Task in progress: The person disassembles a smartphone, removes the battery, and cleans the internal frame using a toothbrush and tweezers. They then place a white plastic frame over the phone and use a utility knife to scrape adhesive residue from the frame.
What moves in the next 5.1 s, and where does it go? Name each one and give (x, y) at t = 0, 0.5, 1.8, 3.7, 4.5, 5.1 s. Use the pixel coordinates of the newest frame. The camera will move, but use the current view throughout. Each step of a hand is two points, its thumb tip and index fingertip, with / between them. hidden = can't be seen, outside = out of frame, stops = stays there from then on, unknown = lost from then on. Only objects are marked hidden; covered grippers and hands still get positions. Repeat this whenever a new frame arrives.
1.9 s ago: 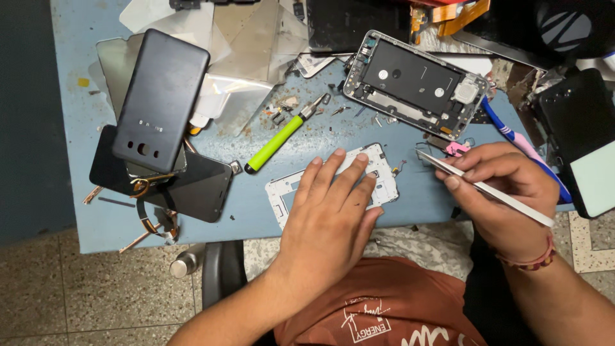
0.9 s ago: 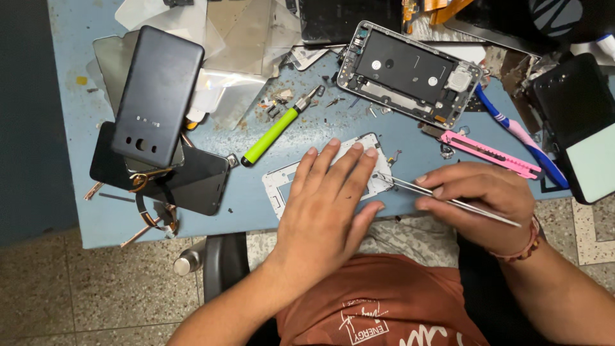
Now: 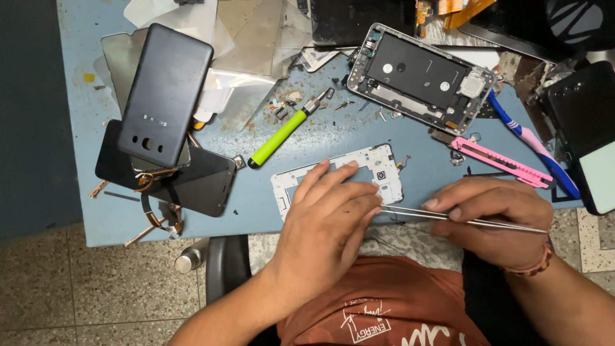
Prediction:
white plastic phone frame: (336, 186) (338, 186) (368, 184) stops
metal tweezers: (464, 219) (466, 212) (489, 205) (462, 201) (460, 203) (457, 205)
thin black gasket loop: (352, 153) (327, 132) hidden hidden hidden hidden
left hand: (371, 216)/(378, 200) (302, 172)/(311, 133) (370, 234)/(387, 194) (386, 230)/(390, 179) stops
right hand: (437, 229)/(458, 217) (438, 214)/(456, 206) (443, 200)/(466, 198) (419, 189)/(441, 190) (418, 189)/(442, 191) (416, 193)/(435, 194)

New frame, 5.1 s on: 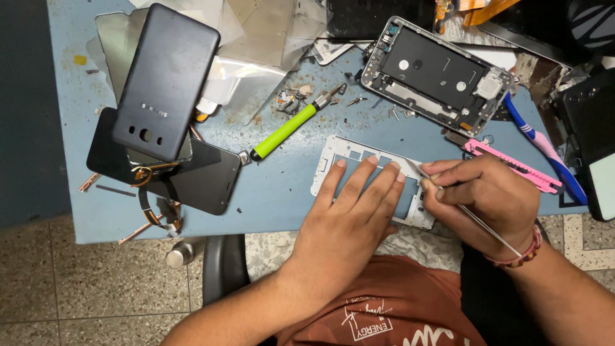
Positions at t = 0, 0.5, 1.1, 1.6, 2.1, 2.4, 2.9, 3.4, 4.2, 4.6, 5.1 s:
metal tweezers: (464, 208) (464, 205) (475, 197) (473, 194) (480, 189) (478, 191) (472, 193) (477, 191) (477, 191) (474, 191) (470, 199)
right hand: (421, 194)/(441, 196) (422, 189)/(443, 193) (429, 181)/(450, 188) (427, 182)/(447, 187) (433, 178)/(457, 184) (431, 179)/(453, 186) (427, 181)/(446, 185) (430, 181)/(453, 186) (428, 179)/(449, 184) (428, 181)/(448, 187) (426, 186)/(447, 189)

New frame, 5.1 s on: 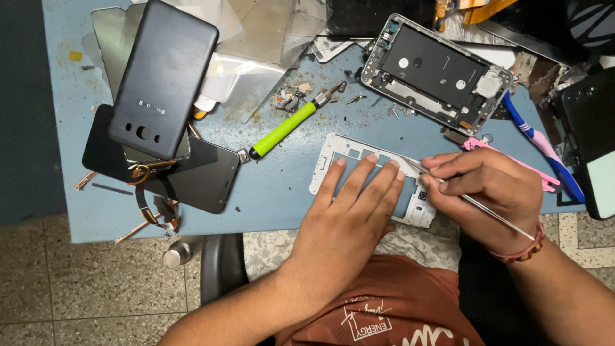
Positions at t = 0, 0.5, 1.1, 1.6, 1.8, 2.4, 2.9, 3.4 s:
white plastic phone frame: (375, 181) (374, 179) (374, 178) (374, 178) (374, 180) (350, 185) (348, 186) (347, 191)
metal tweezers: (468, 198) (463, 197) (466, 192) (479, 203) (504, 200) hidden hidden (465, 203)
left hand: (388, 228)/(397, 177) (387, 225)/(397, 176) (388, 226)/(397, 177) (388, 227)/(397, 175) (389, 229)/(396, 174) (392, 226)/(370, 173) (386, 222)/(370, 177) (389, 226)/(377, 177)
right hand: (424, 185)/(446, 188) (420, 183)/(439, 187) (422, 178)/(440, 178) (430, 180)/(452, 188) (459, 170)/(483, 180) (489, 324)/(524, 325) (456, 285)/(487, 284) (417, 186)/(434, 186)

